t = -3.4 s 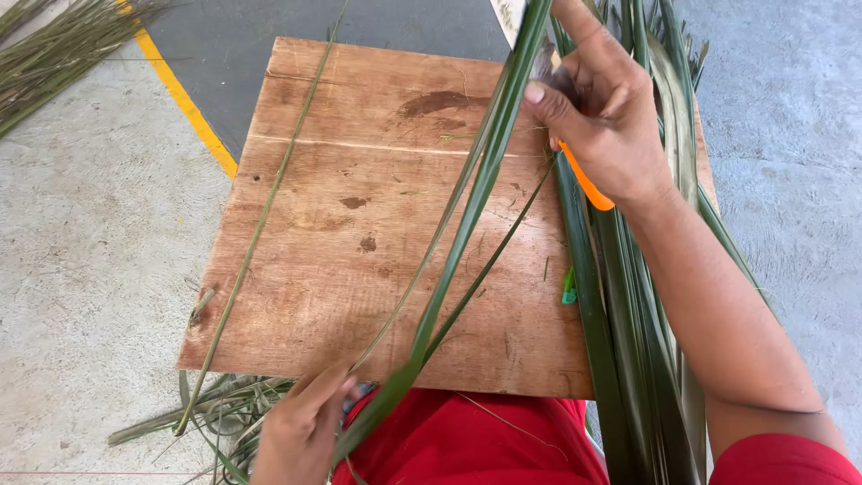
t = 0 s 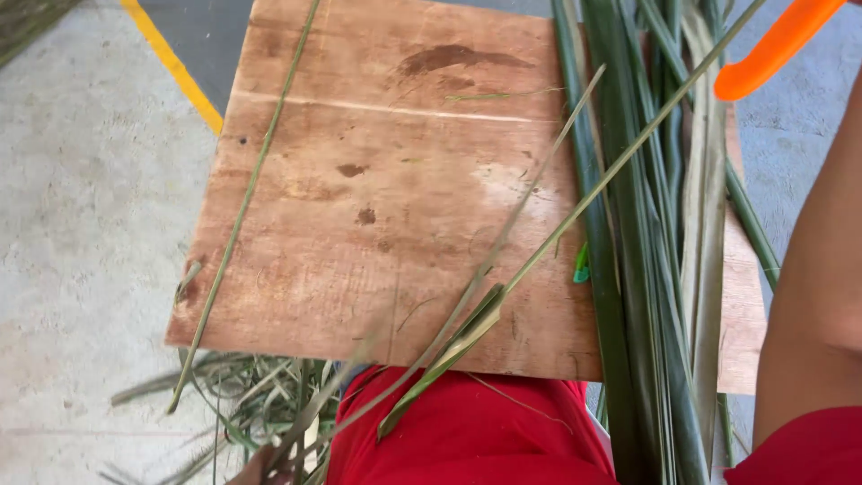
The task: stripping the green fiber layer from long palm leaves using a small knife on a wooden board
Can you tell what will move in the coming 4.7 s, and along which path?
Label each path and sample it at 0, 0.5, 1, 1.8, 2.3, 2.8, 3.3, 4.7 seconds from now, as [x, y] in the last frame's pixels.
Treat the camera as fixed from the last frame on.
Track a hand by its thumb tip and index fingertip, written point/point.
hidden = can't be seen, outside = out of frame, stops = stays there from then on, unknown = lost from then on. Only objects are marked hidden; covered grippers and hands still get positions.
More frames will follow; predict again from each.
knife with orange handle: hidden hidden hidden [454, 193] [442, 211] [446, 224] [452, 193] [492, 204]
long green palm leaf rib: hidden hidden [494, 200] [434, 154] [446, 169] [458, 177] [461, 165] [469, 170]
left hand: [282, 450]/[291, 454] [269, 464]/[279, 435] [468, 282]/[475, 248] [412, 201]/[425, 205] [417, 215]/[429, 218] [414, 226]/[418, 263] [456, 224]/[452, 205] [454, 237]/[446, 188]

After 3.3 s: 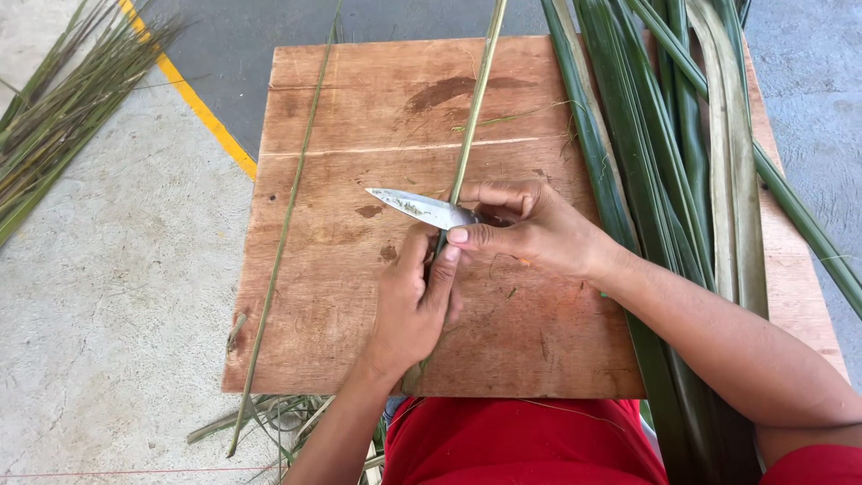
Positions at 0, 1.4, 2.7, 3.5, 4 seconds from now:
knife with orange handle: [451, 216] [490, 225] [473, 231] [479, 223] [464, 234]
left hand: [457, 248]/[453, 228] [457, 259]/[442, 214] [441, 249]/[455, 249] [442, 265]/[452, 252] [436, 255]/[454, 268]
right hand: [457, 241]/[448, 222] [473, 222]/[472, 224] [449, 266]/[463, 230] [467, 251]/[460, 206] [455, 267]/[460, 241]

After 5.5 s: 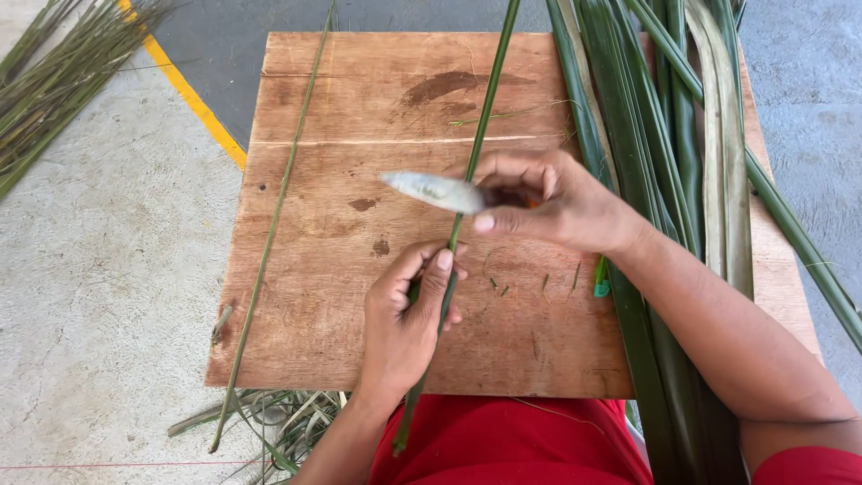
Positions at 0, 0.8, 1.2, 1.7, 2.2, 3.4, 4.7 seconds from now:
knife with orange handle: [471, 198] [475, 233] [482, 223] [503, 172] [503, 175] [488, 212] [509, 141]
long green palm leaf rib: [459, 222] [462, 202] [465, 193] [479, 207] [468, 213] [463, 208] [453, 222]
left hand: [449, 261]/[464, 249] [440, 262]/[444, 239] [433, 274]/[446, 264] [445, 284]/[443, 264] [454, 276]/[455, 260] [436, 282]/[437, 268] [345, 436]/[347, 427]
right hand: [479, 228]/[472, 207] [459, 269]/[470, 228] [466, 259]/[473, 216] [503, 207]/[489, 153] [502, 201]/[490, 164] [468, 248]/[477, 211] [506, 170]/[505, 110]

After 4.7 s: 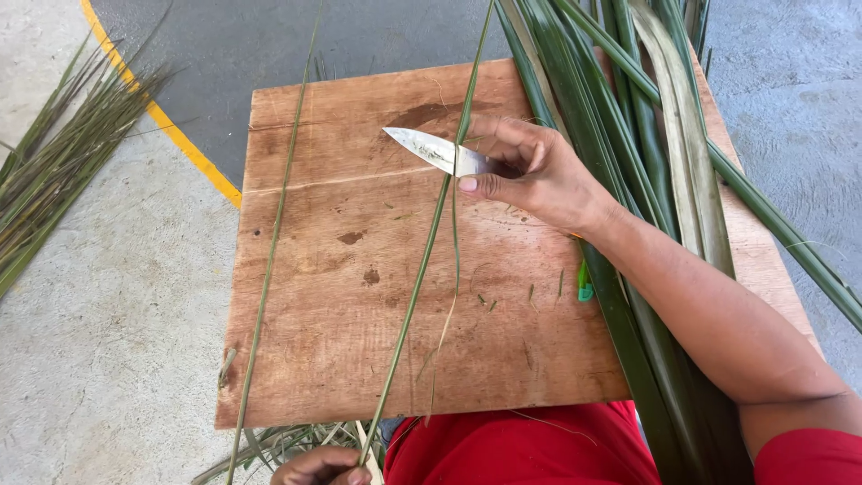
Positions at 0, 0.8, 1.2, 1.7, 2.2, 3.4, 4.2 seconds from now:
knife with orange handle: [465, 162] [446, 205] [443, 219] [459, 182] [472, 149] [510, 130] [474, 177]
long green palm leaf rib: [431, 242] [419, 242] [426, 238] [424, 236] [430, 238] [442, 225] [438, 213]
thin curling green leaf strip: [457, 276] [475, 313] [436, 322] [415, 342] [492, 325] [522, 319] [487, 343]
left hand: [356, 466]/[358, 456] [418, 277]/[419, 242] [416, 269]/[405, 235] [412, 312]/[404, 267] [383, 377]/[376, 343] [444, 293]/[420, 245] [435, 253]/[428, 223]
right hand: [465, 189]/[458, 134] [449, 241]/[427, 174] [441, 255]/[434, 198] [456, 216]/[450, 155] [466, 181]/[463, 110] [487, 145]/[486, 76] [469, 204]/[466, 138]

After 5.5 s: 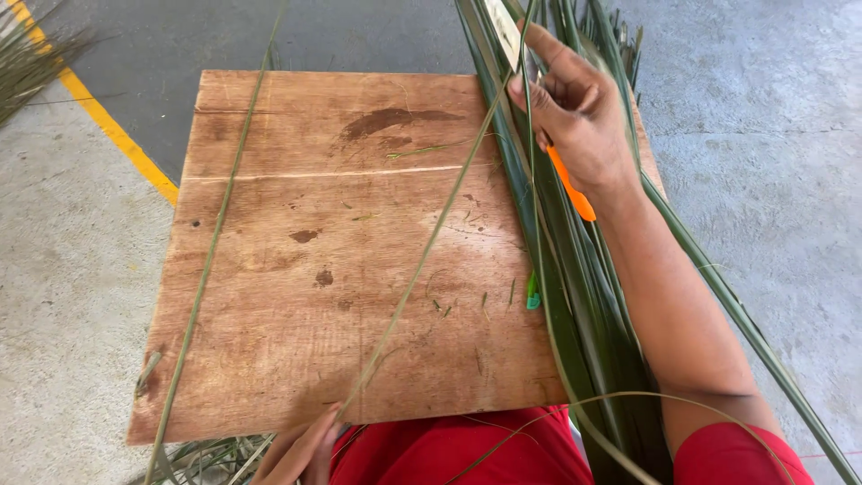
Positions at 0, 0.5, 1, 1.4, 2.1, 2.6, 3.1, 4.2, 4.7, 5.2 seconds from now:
knife with orange handle: [536, 101] [588, 97] [589, 94] [526, 155] [630, 111] [530, 158] [527, 160] [401, 254] [405, 248] [419, 247]
long green palm leaf rib: [438, 229] [420, 217] [421, 216] [422, 215] [442, 258] [435, 199] [417, 236] [400, 224] stops
thin curling green leaf strip: [550, 330] [495, 320] [493, 333] stops
right hand: [509, 93]/[528, 31] [550, 14]/[548, 2] outside/[568, 16] [462, 136]/[448, 109] [591, 49]/[603, 70] [472, 96]/[486, 104] [482, 78]/[485, 95] [409, 285]/[401, 205] [393, 276]/[398, 250] [392, 271]/[411, 240]

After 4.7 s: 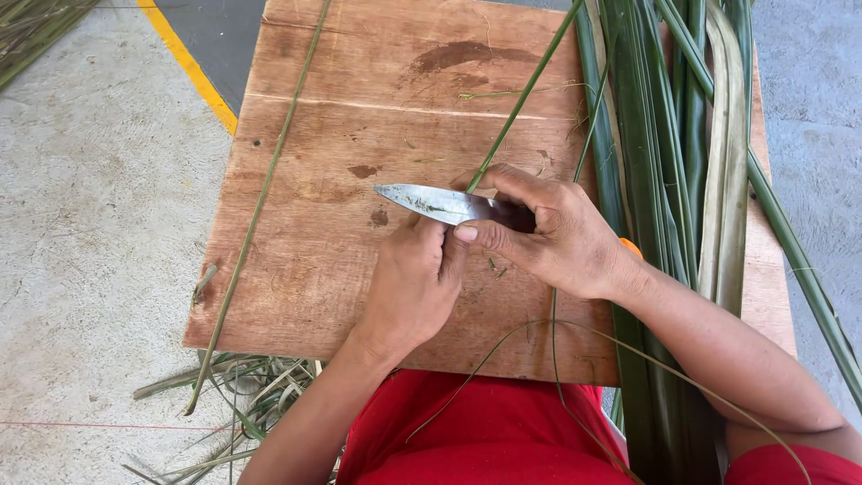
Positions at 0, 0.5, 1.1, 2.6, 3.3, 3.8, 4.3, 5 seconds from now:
knife with orange handle: [478, 210] [493, 211] [512, 192] [534, 147] [530, 163] [585, 82] [545, 139] [523, 149]
long green palm leaf rib: [477, 181] [481, 179] [479, 185] [492, 176] [494, 183] [507, 184] [482, 193] [479, 203]
left hand: [462, 227]/[459, 213] [471, 237]/[469, 221] [465, 263]/[466, 215] [478, 194]/[492, 172] [476, 220]/[488, 185] [437, 303]/[443, 271] [433, 288]/[440, 253] [449, 274]/[460, 260]
right hand: [463, 238]/[467, 210] [461, 233]/[484, 202] [477, 215]/[496, 156] [516, 173]/[525, 115] [509, 179]/[522, 121] [566, 106]/[581, 60] [547, 155]/[520, 117] [517, 187]/[501, 163]

